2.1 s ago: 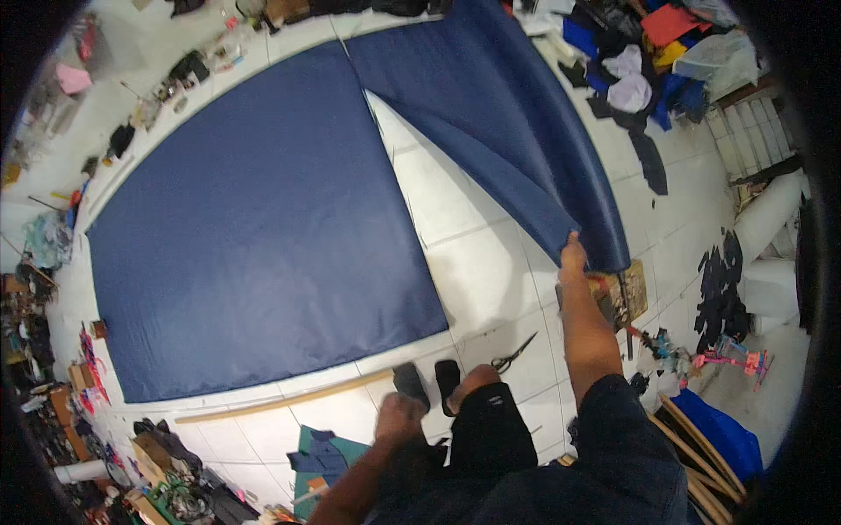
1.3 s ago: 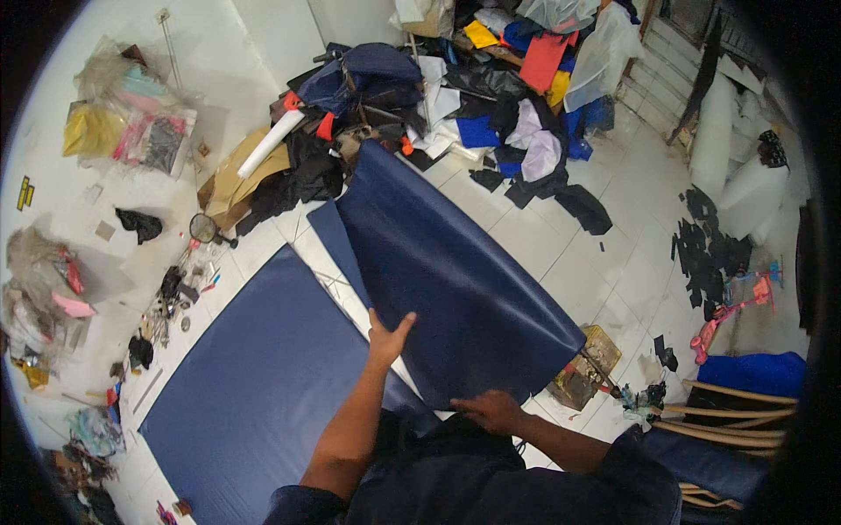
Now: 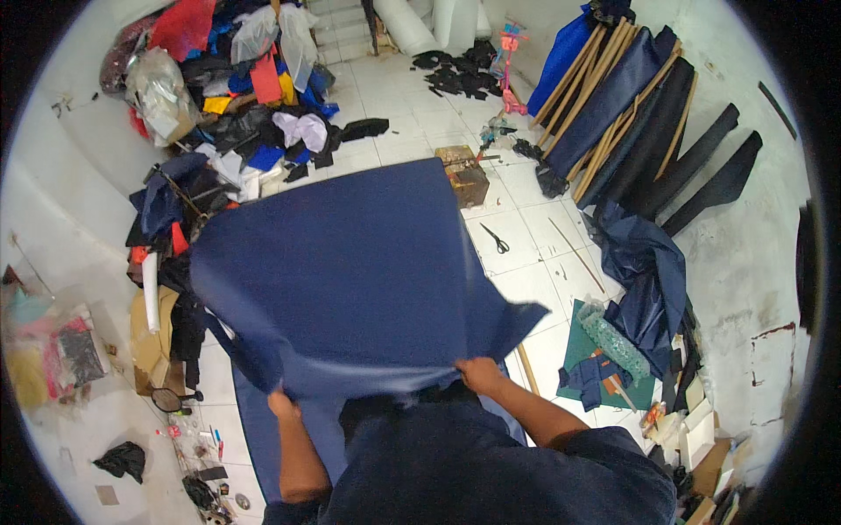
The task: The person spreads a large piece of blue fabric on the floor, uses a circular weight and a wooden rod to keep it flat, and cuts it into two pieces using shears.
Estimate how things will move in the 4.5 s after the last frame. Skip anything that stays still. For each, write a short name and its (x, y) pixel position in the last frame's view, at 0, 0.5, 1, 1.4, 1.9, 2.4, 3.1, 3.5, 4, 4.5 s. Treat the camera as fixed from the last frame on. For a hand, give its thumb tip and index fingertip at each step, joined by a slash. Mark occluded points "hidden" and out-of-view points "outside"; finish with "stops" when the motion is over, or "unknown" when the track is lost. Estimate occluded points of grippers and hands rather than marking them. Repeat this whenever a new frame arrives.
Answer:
blue fabric on a roll: (348, 282) (357, 391) (378, 502) outside outside outside outside outside outside outside
left hand: (279, 381)/(279, 374) (315, 498)/(314, 497) outside outside outside outside unknown
right hand: (466, 375)/(458, 367) (488, 478)/(483, 469) outside outside outside outside unknown

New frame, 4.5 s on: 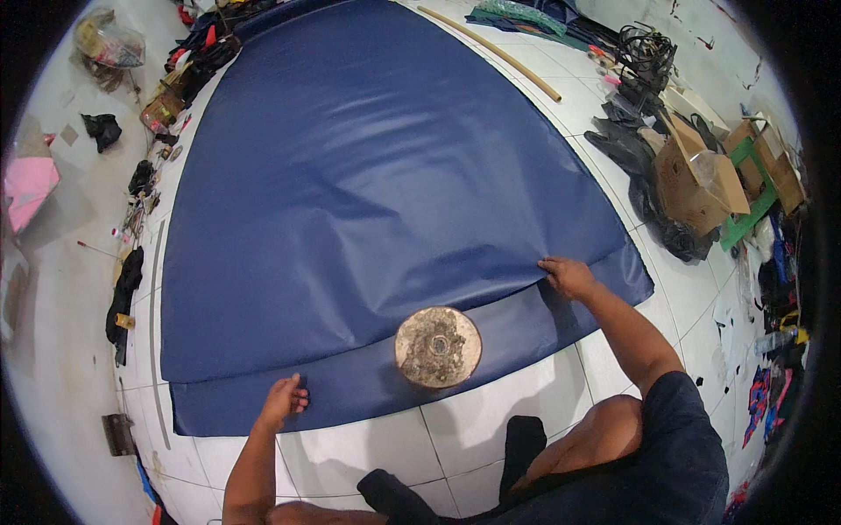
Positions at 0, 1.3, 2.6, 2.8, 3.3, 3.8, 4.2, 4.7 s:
blue fabric on a roll: (381, 184) (390, 251) (459, 221) (453, 223) (458, 232) (457, 236) (457, 236) (445, 270)
round red can weight: (438, 346) (462, 441) (480, 450) stops
left hand: (296, 375)/(300, 384) (330, 381)/(323, 357) (256, 388)/(267, 386) (246, 384)/(257, 384) (270, 416)/(277, 430) (267, 416)/(274, 421) (265, 420)/(276, 430) (257, 422)/(265, 426)
right hand: (550, 280)/(542, 265) (462, 453)/(464, 432) (627, 256)/(632, 261) (627, 267)/(634, 269) (642, 284)/(651, 289) (649, 288)/(653, 294) (647, 285)/(652, 291) (644, 281)/(648, 286)

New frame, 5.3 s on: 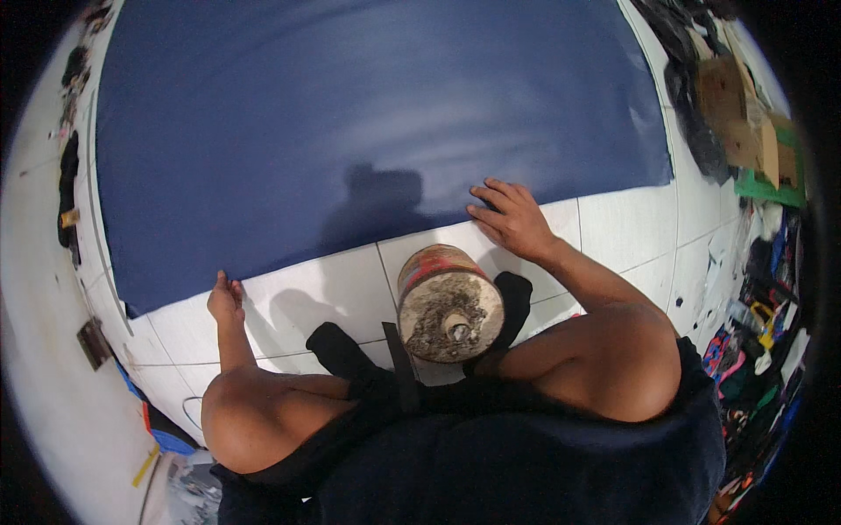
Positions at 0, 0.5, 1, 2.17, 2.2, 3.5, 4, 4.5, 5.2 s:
blue fabric on a roll: (374, 112) (284, 121) (224, 138) (355, 50) (366, 40) (538, 37) (654, 89) (639, 71) (363, 93)
left hand: (220, 270)/(226, 277) (212, 273)/(220, 280) (148, 293)/(137, 299) (291, 265)/(285, 242) (290, 264)/(283, 241) (474, 54)/(486, 33) (640, 185)/(658, 169) (640, 183)/(643, 163) (234, 245)/(229, 220)
right hand: (485, 223)/(478, 205) (502, 215)/(495, 201) (503, 225)/(496, 201) (478, 210)/(476, 189) (486, 201)/(485, 181) (619, 336)/(634, 343) (613, 341)/(628, 346) (611, 344)/(628, 348) (641, 317)/(650, 319)

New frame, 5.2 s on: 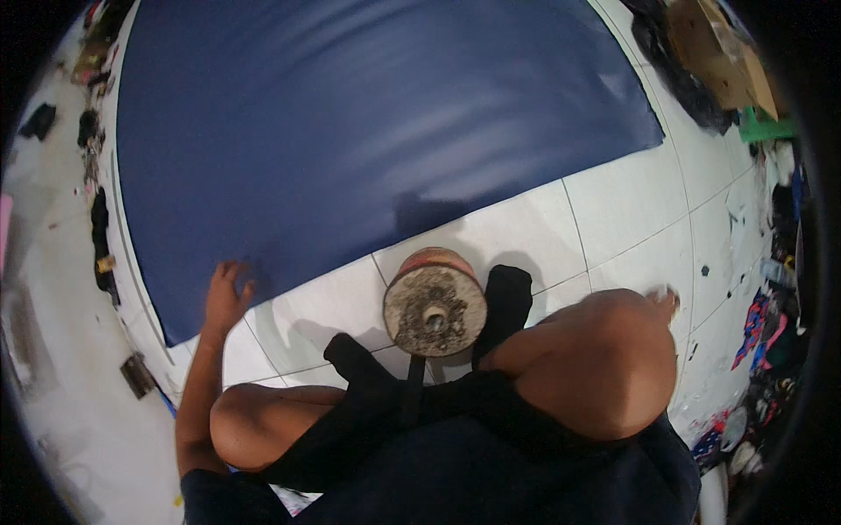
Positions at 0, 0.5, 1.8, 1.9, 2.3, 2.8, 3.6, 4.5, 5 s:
round red can weight: (435, 303) (429, 309) (351, 215) (337, 213) (340, 201) stops
left hand: (250, 279)/(243, 258) (278, 292)/(262, 277) (284, 305)/(269, 291) (269, 298)/(261, 288) (205, 418)/(224, 390) (123, 224)/(157, 224) unknown
right hand: (656, 287)/(666, 287) (471, 329)/(432, 294) (352, 238)/(331, 210) (346, 265)/(324, 231) (665, 411)/(651, 384) (792, 197)/(786, 216) unknown

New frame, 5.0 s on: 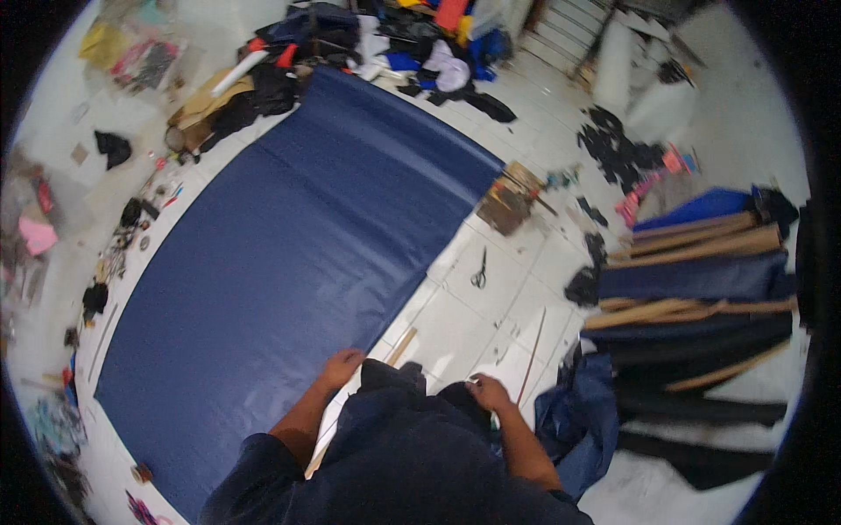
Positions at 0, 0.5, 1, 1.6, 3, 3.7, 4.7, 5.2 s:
black shears: (481, 270) (481, 270) (481, 270) hidden hidden hidden (434, 271) (434, 276)
left hand: (349, 361)/(347, 357) (441, 335)/(434, 336) (480, 421)/(480, 426) (370, 351)/(355, 348) (374, 321)/(363, 313) (417, 283)/(413, 275) stops
right hand: (459, 381)/(463, 374) (492, 279)/(496, 274) (489, 276)/(494, 281) (417, 289)/(402, 288) (451, 262)/(448, 256) (449, 269)/(448, 260) (444, 271)/(444, 267) (446, 281)/(442, 272)

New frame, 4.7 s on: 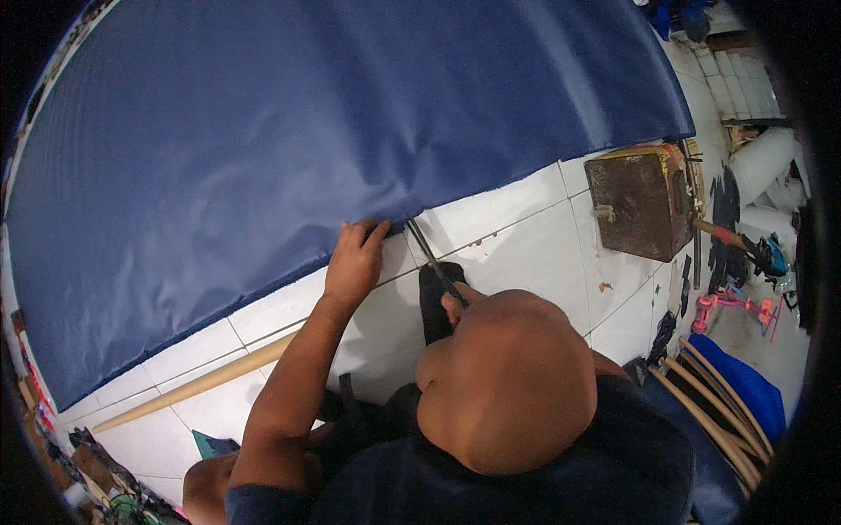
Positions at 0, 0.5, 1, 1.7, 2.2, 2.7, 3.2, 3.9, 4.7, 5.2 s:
black shears: (434, 265) (428, 271) (420, 249) (408, 232) (387, 191) (385, 193) (370, 164) (346, 88) (320, 29) outside
left hand: (373, 246)/(384, 223) (370, 255)/(387, 225) (373, 263)/(384, 227) (376, 268)/(384, 230) (378, 273)/(381, 236) (377, 273)/(379, 237) (380, 272)/(381, 233) (389, 280)/(382, 238) (394, 293)/(389, 253) (362, 183)/(345, 159)
right hand: (459, 348)/(469, 320) (445, 358)/(451, 315) (440, 356)/(431, 297) (405, 276)/(423, 281) (383, 225)/(398, 239) (382, 227)/(394, 243) (366, 192)/(383, 212) (336, 113)/(355, 137) (312, 43)/(329, 71) (293, 12)/(307, 32)

